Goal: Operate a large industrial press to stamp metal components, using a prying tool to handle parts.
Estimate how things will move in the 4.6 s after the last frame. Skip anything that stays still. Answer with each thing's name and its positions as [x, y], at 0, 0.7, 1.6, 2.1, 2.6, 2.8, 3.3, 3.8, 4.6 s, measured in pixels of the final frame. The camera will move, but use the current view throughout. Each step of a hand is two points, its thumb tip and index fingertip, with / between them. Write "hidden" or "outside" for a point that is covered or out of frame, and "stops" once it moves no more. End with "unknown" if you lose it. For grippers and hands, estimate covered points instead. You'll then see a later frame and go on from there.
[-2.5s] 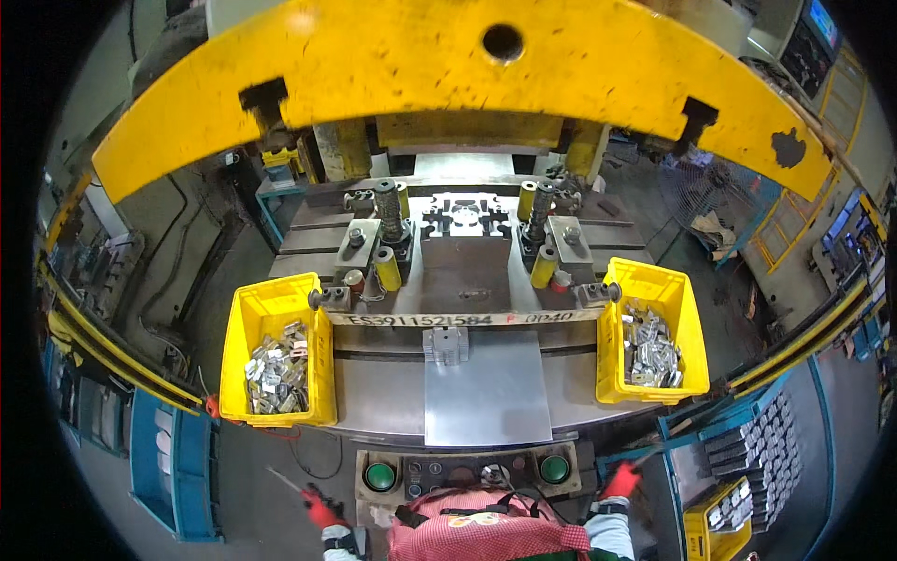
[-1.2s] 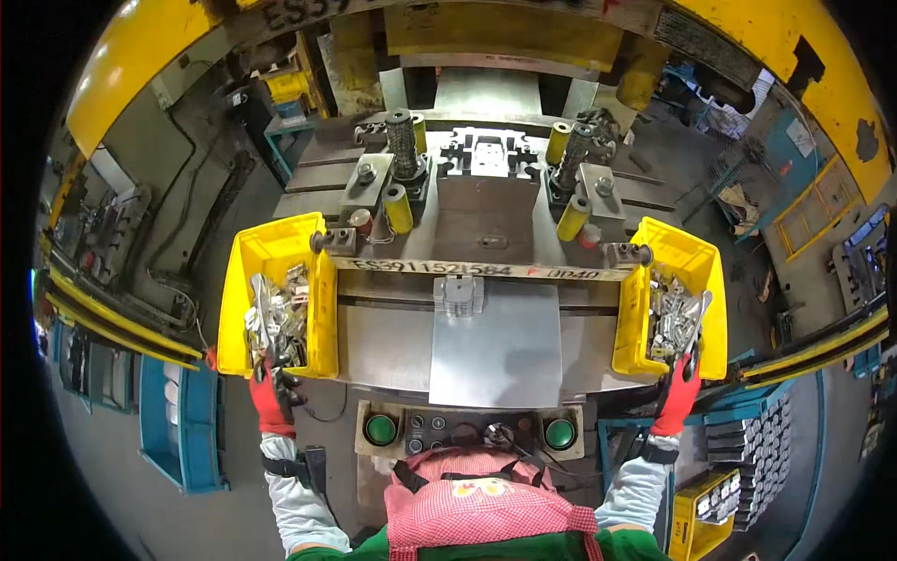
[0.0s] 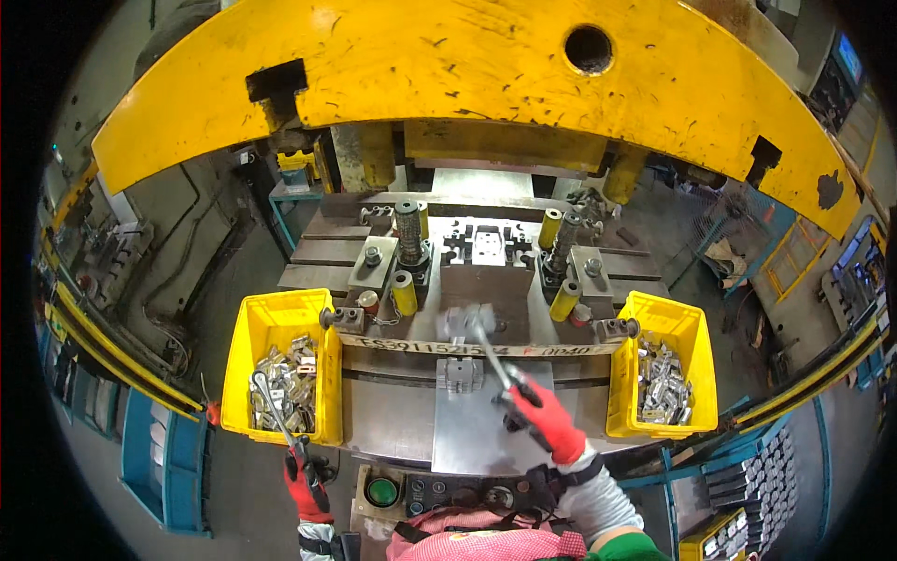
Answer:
long metal pick-up tool: [278, 418] [279, 443] [346, 474] [346, 476] [344, 475] [353, 477] [320, 341] [476, 263] [271, 397]
long metal pick-up tool: [499, 367] [518, 263] [587, 477] [588, 479] [587, 479] [590, 480] [649, 349] [510, 263] [703, 387]
small sheet-metal bracket: [467, 323] [488, 237] [489, 237] [489, 237] [489, 237] [489, 237] [489, 237] [487, 238] hidden
left hand: [294, 453]/[303, 443] [292, 471]/[300, 463] [379, 495]/[348, 485] [379, 493]/[352, 486] [372, 492]/[346, 483] [368, 491]/[362, 493] [334, 381]/[321, 363] [486, 283]/[478, 287] [282, 430]/[271, 435]
right hand: [516, 391]/[510, 374] [527, 284]/[523, 280] [564, 495]/[588, 488] [563, 496]/[589, 492] [561, 495]/[582, 490] [574, 495]/[590, 491] [621, 385]/[644, 367] [511, 288]/[517, 278] [693, 413]/[691, 410]

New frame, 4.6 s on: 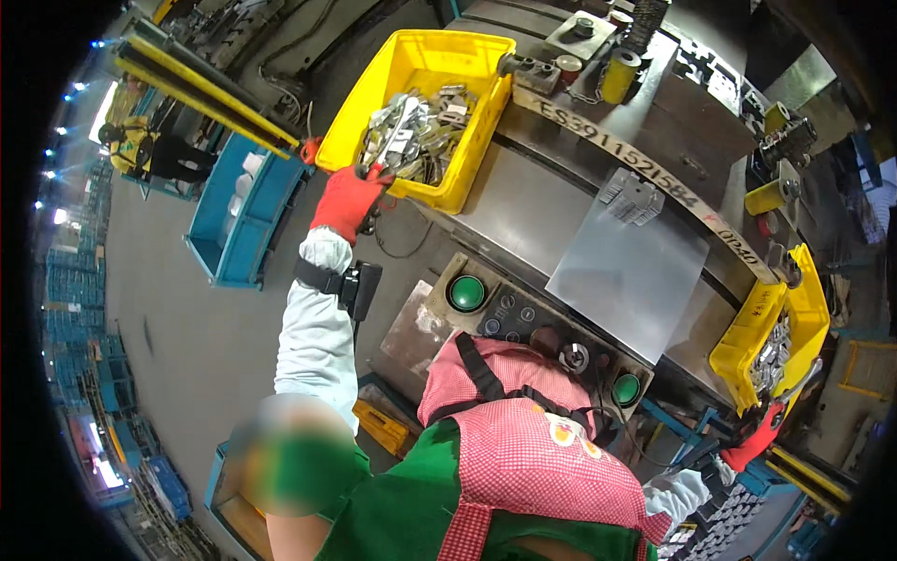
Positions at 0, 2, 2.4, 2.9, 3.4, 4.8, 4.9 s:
long metal pick-up tool: [390, 137] [353, 172] [360, 71] [355, 163] [357, 232] [262, 200] [288, 209]
long metal pick-up tool: [796, 388] [793, 354] [796, 286] [801, 272] [799, 293] [782, 311] [776, 323]
left hand: [388, 179]/[370, 183] [381, 212]/[385, 197] [432, 136]/[409, 132] [649, 129]/[554, 54] [388, 278]/[360, 258] [276, 209]/[291, 180] [306, 228]/[326, 199]
right hand: [776, 404]/[773, 400] [765, 381]/[775, 371] [769, 330]/[782, 308] [772, 337]/[796, 308] [769, 345]/[774, 329] [749, 364]/[773, 344] [750, 362]/[769, 345]

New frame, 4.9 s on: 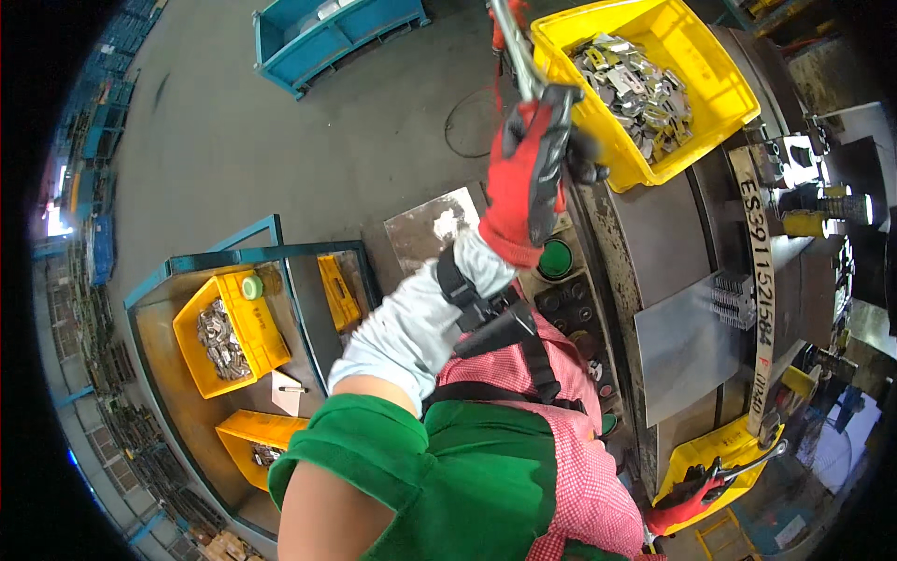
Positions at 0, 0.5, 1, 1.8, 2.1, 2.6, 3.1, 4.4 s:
long metal pick-up tool: [517, 59] hidden hidden hidden hidden [472, 158] [532, 37] [661, 260]
long metal pick-up tool: [748, 466] [738, 470] [734, 472] [745, 462] [745, 461] [737, 452] [737, 450] [693, 407]
left hand: [539, 105]/[568, 90] [598, 35]/outside [553, 15]/outside outside outside [499, 191]/[509, 182] [555, 66]/[594, 66] [619, 294]/[624, 262]
right hand: [717, 478]/[732, 476] [711, 483]/[717, 472] [699, 482]/[711, 477] [720, 475]/[725, 463] [714, 479]/[720, 467] [695, 473]/[714, 469] [701, 469]/[714, 467] [656, 431]/[679, 423]

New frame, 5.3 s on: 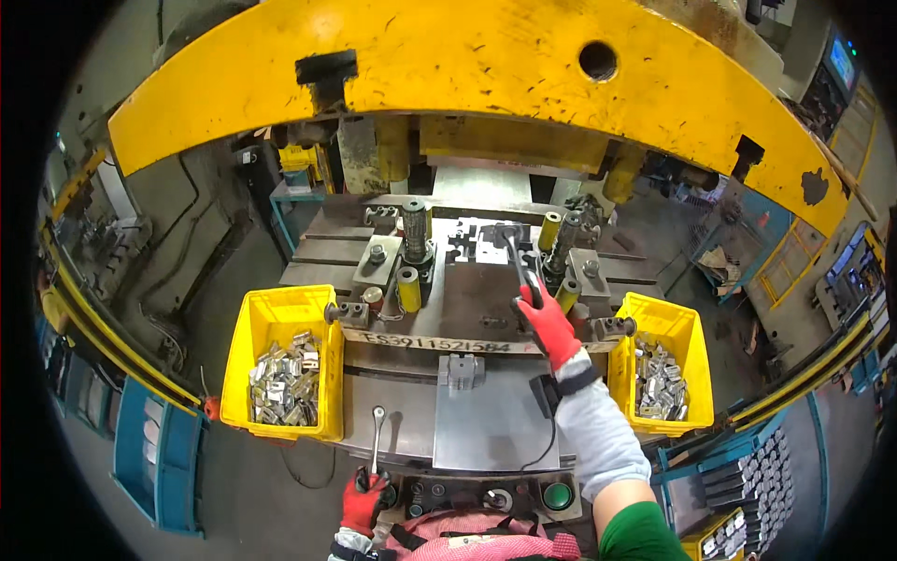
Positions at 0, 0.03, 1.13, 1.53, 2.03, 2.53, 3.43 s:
long metal pick-up tool: [376, 446] [377, 446] [366, 456] [347, 475] [345, 485] [346, 480] [338, 481]
long metal pick-up tool: [520, 266] [517, 263] [496, 261] [612, 331] [595, 485] [584, 477] [580, 480]
left hand: [384, 482]/[373, 472] [384, 482]/[374, 473] [380, 490]/[372, 487] [363, 504]/[350, 500] [356, 500]/[353, 505] [382, 497]/[359, 492] [369, 494]/[350, 496]
right hand: [521, 302]/[530, 277] [517, 300]/[527, 276] [502, 282]/[500, 282] [600, 368]/[616, 351] [578, 495]/[597, 490] [558, 498]/[582, 486] [555, 498]/[580, 490]

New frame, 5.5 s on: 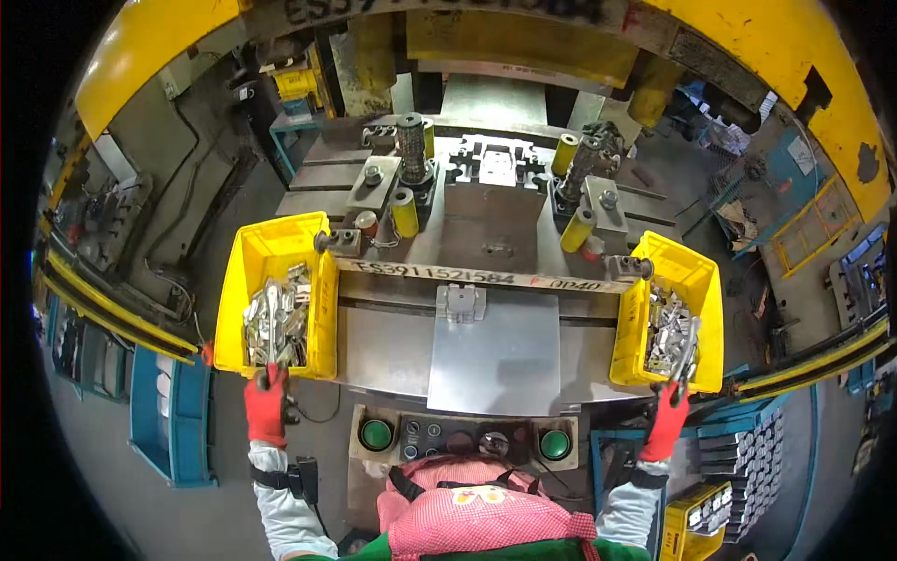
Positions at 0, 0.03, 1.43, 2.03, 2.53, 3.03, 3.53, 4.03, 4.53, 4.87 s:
long metal pick-up tool: [272, 339] [272, 342] [320, 360] [312, 383] [273, 418] [349, 411] [344, 411] [340, 410] [341, 418] [247, 398]
long metal pick-up tool: [685, 358] [678, 354] [510, 175] [510, 184] [658, 276] [589, 427] [587, 432] [585, 429] [579, 425] [695, 399]
small sheet-metal bracket: [461, 302] [461, 302] [493, 157] stops
left hand: [284, 361]/[282, 365] [284, 372]/[283, 378] [339, 401]/[339, 396] [335, 422]/[333, 418] [312, 434]/[301, 433] [366, 430]/[353, 429] [377, 433]/[349, 427] [376, 432]/[347, 425] [361, 431]/[355, 434] [280, 424]/[256, 419]
right hand: [661, 381]/[672, 371] [654, 384]/[665, 374] [510, 204]/[517, 200] [508, 205]/[507, 206] [635, 319]/[654, 301] [574, 441]/[586, 439] [559, 445]/[586, 440] [559, 445]/[580, 444] [569, 438]/[582, 435] [666, 408]/[690, 410]

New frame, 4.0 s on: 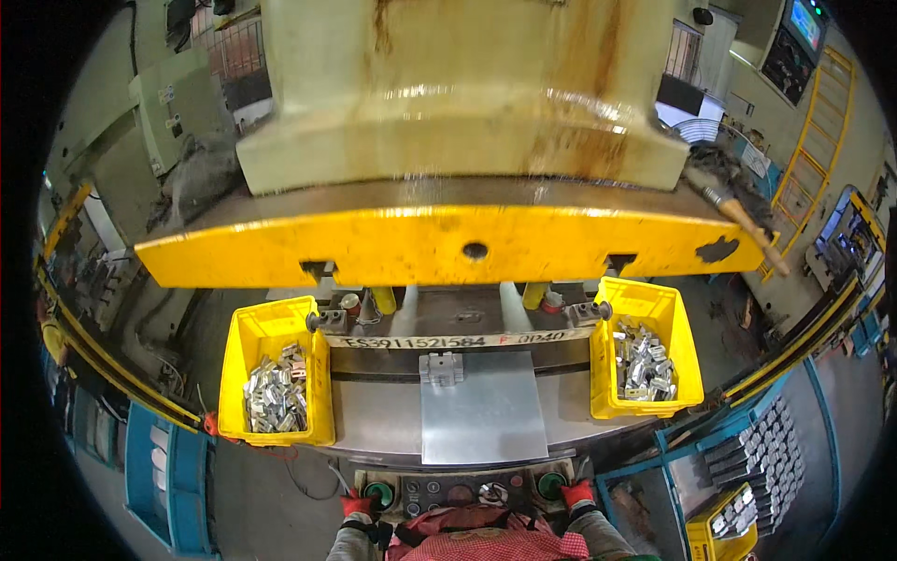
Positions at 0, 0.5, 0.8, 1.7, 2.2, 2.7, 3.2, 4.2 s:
long metal pick-up tool: [342, 478] [344, 486] [253, 462] [422, 259] [277, 412] [285, 384] [285, 397] [290, 427]
long metal pick-up tool: [583, 470] [577, 468] [680, 416] [502, 248] [652, 384] [460, 384] [496, 271] [492, 265]
small sheet-metal bracket: hidden hidden hidden [438, 366] [438, 366] [438, 367] [474, 239] [461, 235]
left hand: [379, 496]/[350, 492] [364, 497]/[359, 501] [286, 485]/[262, 481] [431, 288]/[426, 288] [291, 449]/[281, 453] [290, 410]/[313, 403] [297, 428]/[318, 421] [305, 458]/[318, 451]
right hand: [560, 489]/[581, 484] [569, 481]/[582, 476] [653, 430]/[678, 427] [505, 281]/[521, 257] [636, 414]/[652, 397] [473, 417]/[475, 394] [497, 310]/[503, 288] [491, 293]/[500, 272]

